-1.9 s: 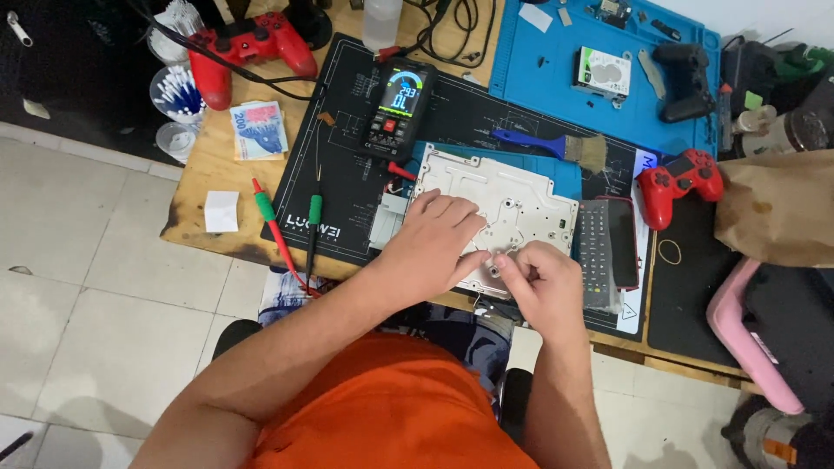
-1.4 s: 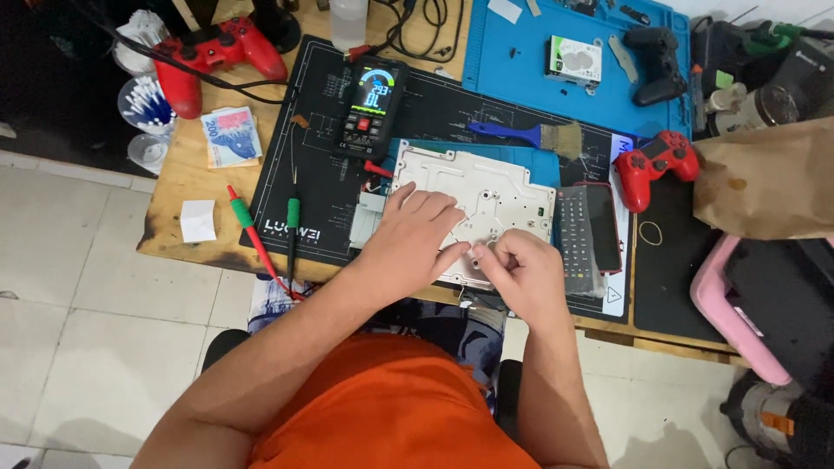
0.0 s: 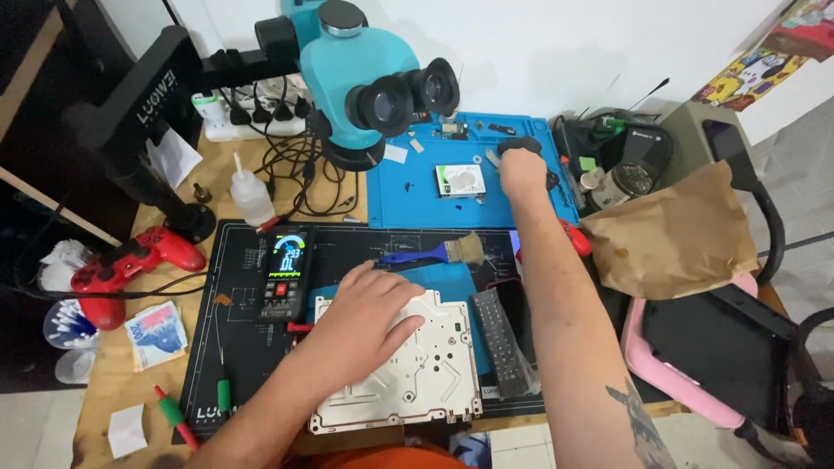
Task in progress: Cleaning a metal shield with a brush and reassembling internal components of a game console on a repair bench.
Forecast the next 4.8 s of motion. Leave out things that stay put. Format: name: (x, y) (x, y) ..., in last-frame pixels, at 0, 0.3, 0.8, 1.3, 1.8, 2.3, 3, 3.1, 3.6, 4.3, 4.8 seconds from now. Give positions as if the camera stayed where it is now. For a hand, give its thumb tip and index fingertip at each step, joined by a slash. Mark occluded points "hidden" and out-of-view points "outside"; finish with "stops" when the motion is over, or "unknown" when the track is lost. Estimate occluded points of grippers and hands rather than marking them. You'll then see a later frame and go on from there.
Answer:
gray oblong metal bracket: (494, 158) (494, 151) (419, 348) (409, 356) (406, 359) stops
left hand: (420, 320)/(423, 296) (405, 318)/(409, 296) (395, 362)/(402, 328) (398, 385)/(394, 328) (401, 393)/(398, 331) (400, 392)/(397, 326) (395, 362)/(361, 387) (410, 384)/(366, 387) (406, 419)/(384, 394) (351, 448)/(350, 426) (311, 466)/(312, 442)
right hand: (506, 168)/(509, 171) (509, 163)/(507, 173) (433, 347)/(428, 320) (414, 369)/(416, 351) (411, 389)/(416, 365) (412, 392)/(412, 373) (442, 383)/(461, 419) (436, 391)/(466, 416) (437, 399)/(463, 400) (379, 438)/(395, 421) (352, 452)/(364, 429)

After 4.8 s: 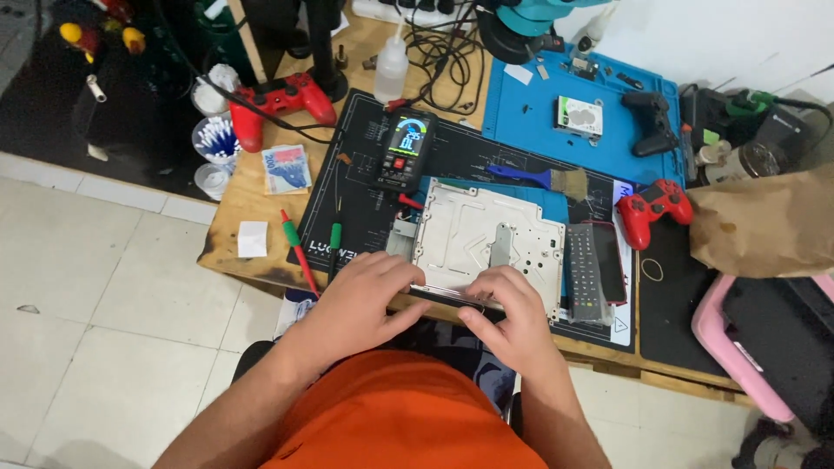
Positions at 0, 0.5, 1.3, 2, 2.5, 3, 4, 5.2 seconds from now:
red and yellow screwdriver: (78, 38) (78, 38) (95, 47) (68, 17) outside (387, 237) (635, 301) (613, 299)
left hand: (424, 303)/(426, 287) (385, 301)/(386, 281) (67, 63)/(85, 49) (54, 15)/(31, 5) outside (392, 252)/(386, 224) (525, 282)/(492, 267) (531, 279)/(520, 283)
right hand: (458, 305)/(468, 293) (417, 315)/(427, 259) (339, 290)/(325, 226) (325, 261)/(312, 214) (332, 264)/(322, 218) (406, 277)/(418, 231) (629, 306)/(671, 297) (630, 309)/(648, 292)

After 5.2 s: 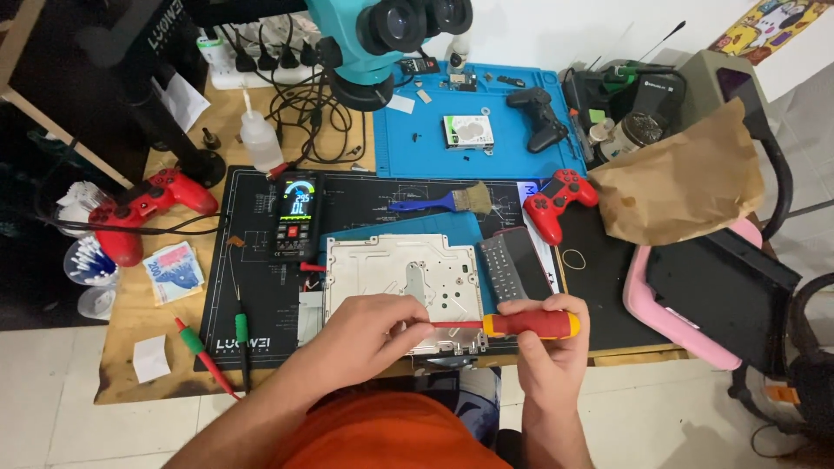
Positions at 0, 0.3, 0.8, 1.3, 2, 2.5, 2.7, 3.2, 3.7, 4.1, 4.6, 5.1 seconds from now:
red and yellow screwdriver: (515, 324) (475, 325) (402, 310) (386, 306) (400, 313) (414, 328) (416, 352) (391, 367) (342, 392) (288, 403) (314, 387) (266, 460)
black game controller: (538, 117) (538, 117) (538, 117) (537, 110) (520, 123) stops
left hand: (429, 329)/(424, 333) (432, 338)/(445, 307) (376, 292)/(397, 294) (378, 290)/(391, 303) (395, 301)/(409, 313) (411, 321)/(422, 333) (419, 340)/(423, 355) (337, 380)/(362, 360) (257, 432)/(286, 401) (197, 456)/(228, 422) (213, 456)/(239, 422) outside
right hand: (526, 336)/(543, 310) (503, 330)/(500, 309) (517, 259)/(517, 200) (527, 126)/(580, 116) (504, 151)/(542, 127) (464, 347)/(448, 300) (425, 367)/(413, 353) (424, 371)/(418, 353) (391, 358)/(386, 352) (339, 376)/(334, 353) (364, 359)/(364, 337) (307, 441)/(303, 413)

